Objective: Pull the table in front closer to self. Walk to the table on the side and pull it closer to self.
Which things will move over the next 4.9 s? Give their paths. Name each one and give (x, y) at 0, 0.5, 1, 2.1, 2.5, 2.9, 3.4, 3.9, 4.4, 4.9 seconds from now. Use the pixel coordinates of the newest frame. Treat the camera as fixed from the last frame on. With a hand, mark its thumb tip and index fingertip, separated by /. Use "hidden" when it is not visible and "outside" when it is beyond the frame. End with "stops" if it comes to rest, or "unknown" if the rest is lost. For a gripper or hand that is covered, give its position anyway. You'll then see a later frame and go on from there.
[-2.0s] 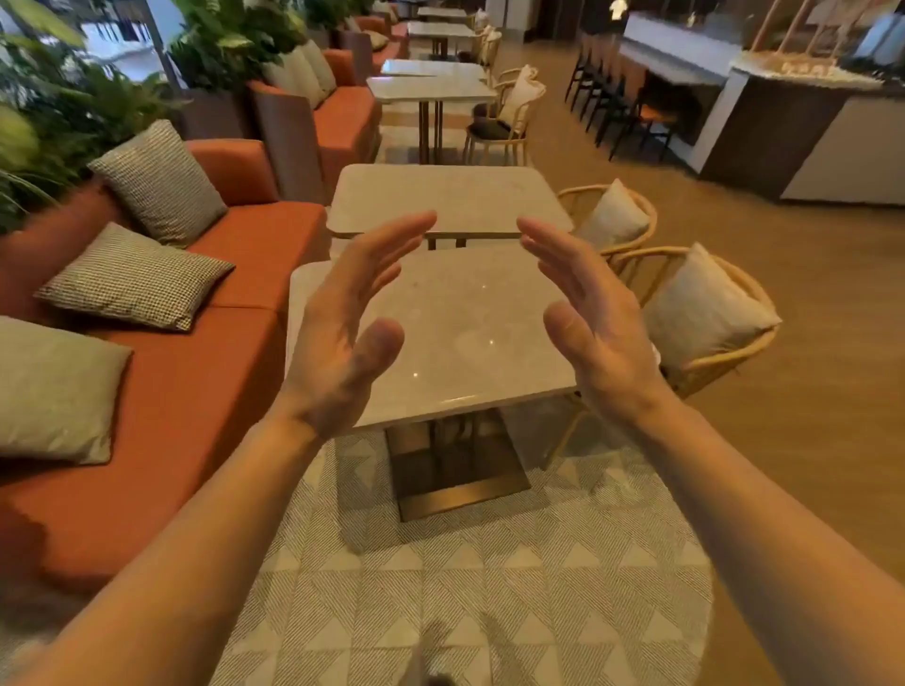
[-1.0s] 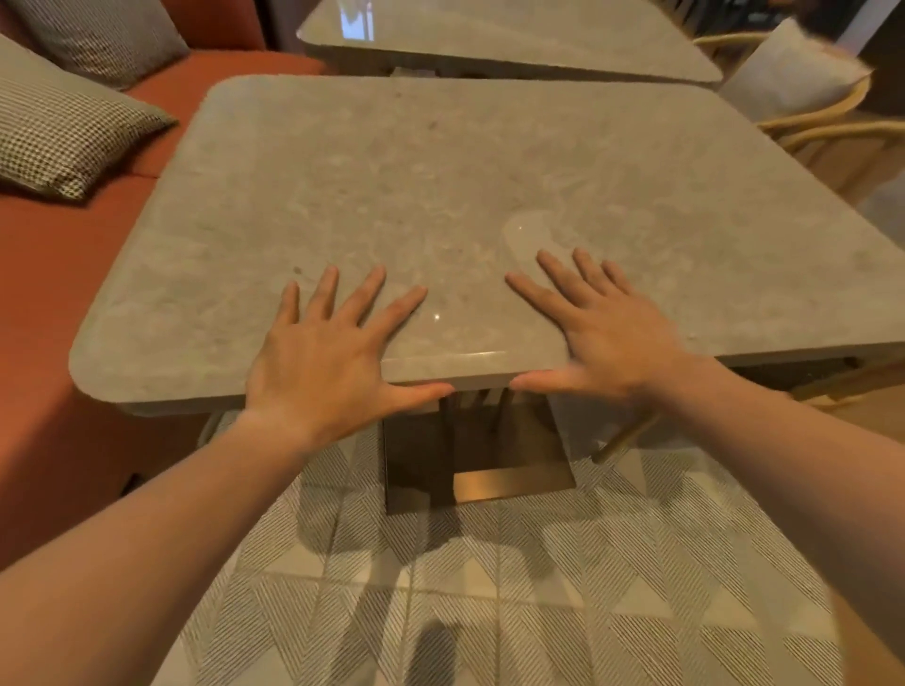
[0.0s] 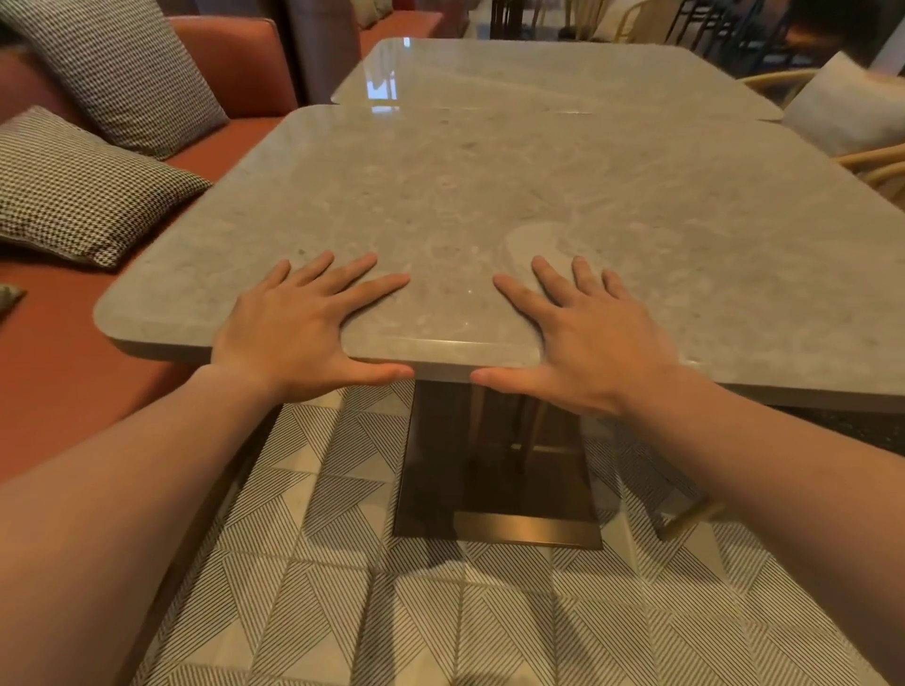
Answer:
grey marble-top pedestal table: (523, 212) (510, 204) (535, 229) (535, 229) (535, 229) (535, 229) (535, 229) (561, 210) (592, 198) (617, 192)
left hand: (409, 368)/(409, 261) (405, 362)/(402, 262) outside/(876, 60) outside outside outside outside (903, 244)/(853, 276) (881, 234)/(859, 250) (875, 216)/(849, 231)
right hand: (473, 370)/(496, 268) (472, 368)/(495, 268) outside outside outside outside (894, 121)/(867, 173) (798, 162)/(800, 177) (789, 158)/(783, 172) (781, 146)/(750, 171)

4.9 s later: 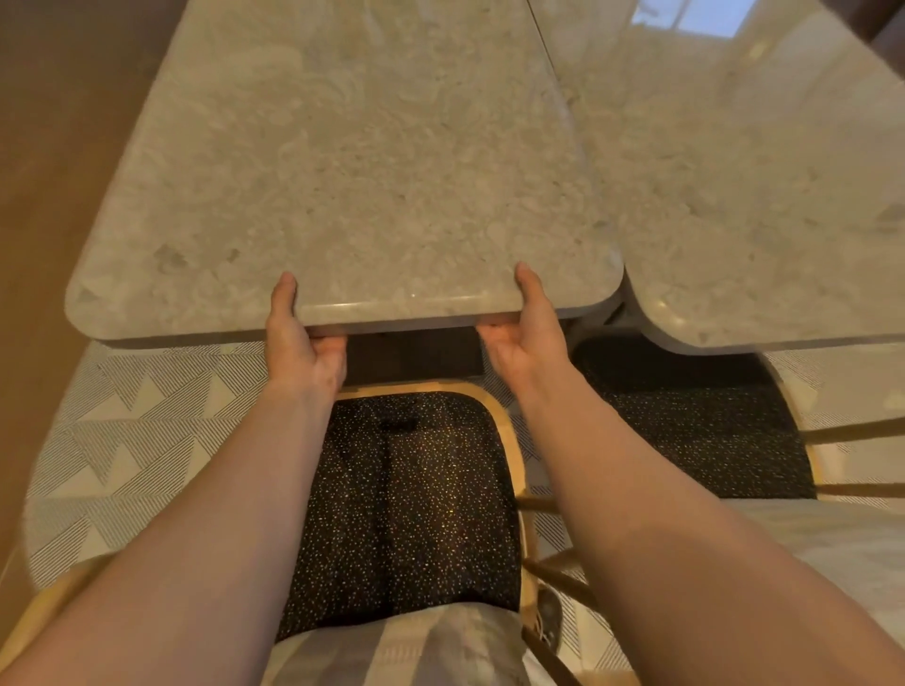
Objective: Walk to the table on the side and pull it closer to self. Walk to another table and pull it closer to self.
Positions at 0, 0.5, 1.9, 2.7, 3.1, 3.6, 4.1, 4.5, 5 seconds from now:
grey marble-top pedestal table: (361, 106) (356, 139) (351, 125) hidden hidden hidden hidden hidden hidden
left hand: (303, 269)/(314, 275) (296, 329)/(311, 331) (254, 296)/(275, 335) unknown
right hand: (504, 264)/(498, 271) (510, 323)/(513, 329) (526, 290)/(519, 305) unknown

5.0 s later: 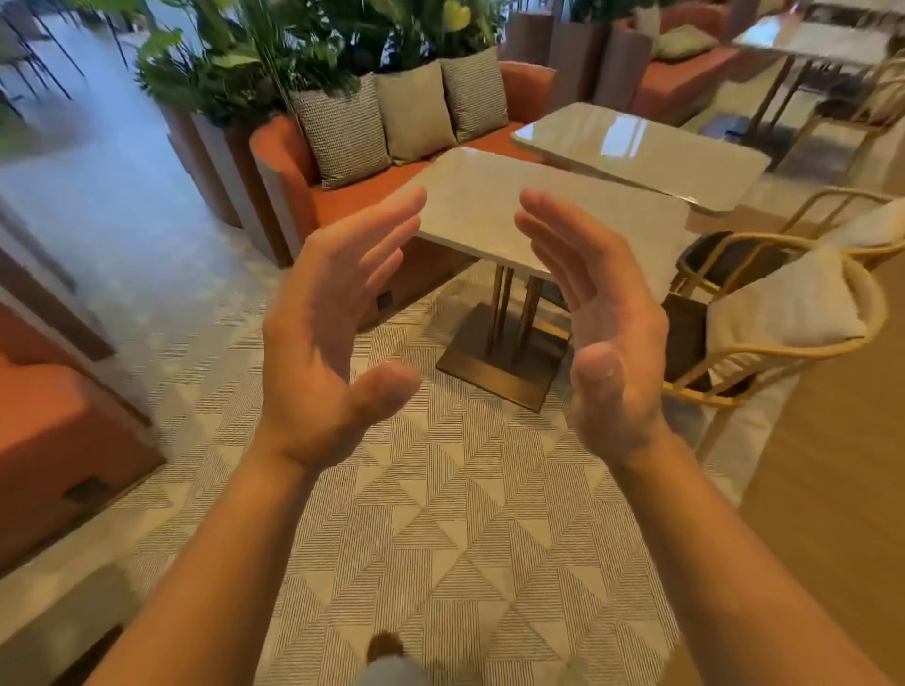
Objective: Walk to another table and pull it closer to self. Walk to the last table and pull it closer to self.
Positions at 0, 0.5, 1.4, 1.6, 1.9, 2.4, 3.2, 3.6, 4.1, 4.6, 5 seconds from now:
grey marble-top pedestal table: (537, 215) (537, 215) (537, 215) (509, 213) (507, 211) (514, 201) (520, 195) (523, 196) (531, 202) stops
left hand: (415, 345)/(419, 208) (377, 111)/(395, 96) (463, 193)/(472, 175) (461, 240)/(482, 219) (463, 246)/(484, 226) (455, 230)/(477, 209) (447, 214)/(472, 195) (448, 213)/(472, 197) (425, 127)/(434, 121) (455, 81)/(472, 74) (566, 86)/(574, 78)
right hand: (587, 308)/(536, 203) (435, 122)/(449, 110) (477, 218)/(495, 206) (464, 245)/(487, 229) (466, 249)/(489, 231) (456, 230)/(480, 215) (448, 212)/(475, 199) (447, 210)/(476, 200) (465, 135)/(481, 141) (492, 87)/(519, 95) (616, 95)/(624, 99)

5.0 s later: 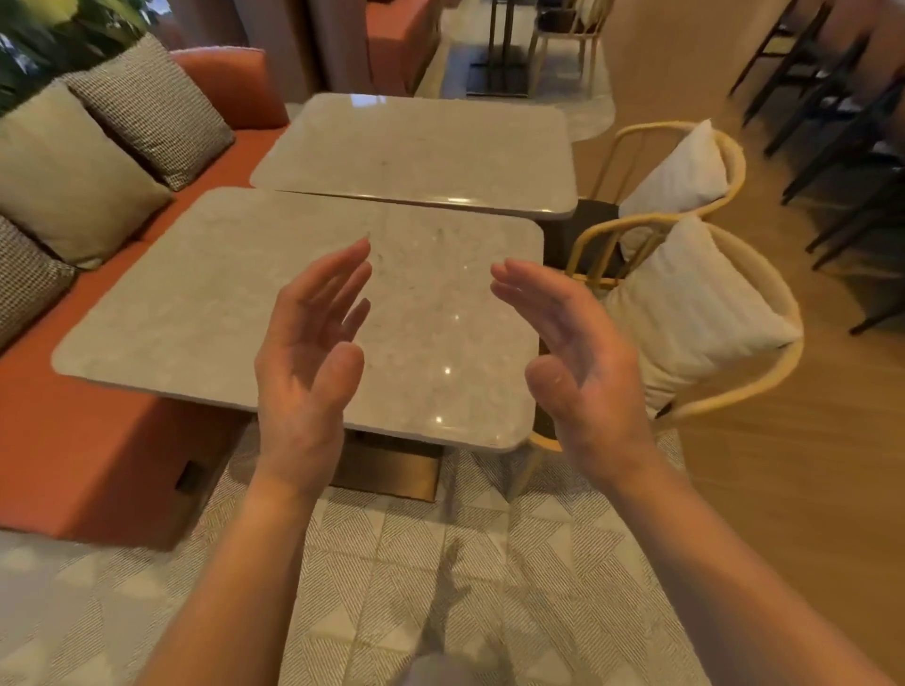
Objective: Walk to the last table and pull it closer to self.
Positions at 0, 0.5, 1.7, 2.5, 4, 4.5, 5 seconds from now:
grey marble-top pedestal table: (339, 297) (339, 297) (339, 297) (373, 292) (454, 272) (461, 258) (475, 247)
left hand: (352, 324)/(349, 241) (618, 137)/(549, 111) (621, 195)/(575, 207) (505, 327)/(497, 336) (554, 320)/(548, 320) (555, 323)/(547, 331) (558, 320)/(554, 324)
right hand: (542, 337)/(508, 255) (704, 129)/(623, 125) (622, 171)/(572, 191) (518, 257)/(513, 272) (554, 248)/(541, 255) stops

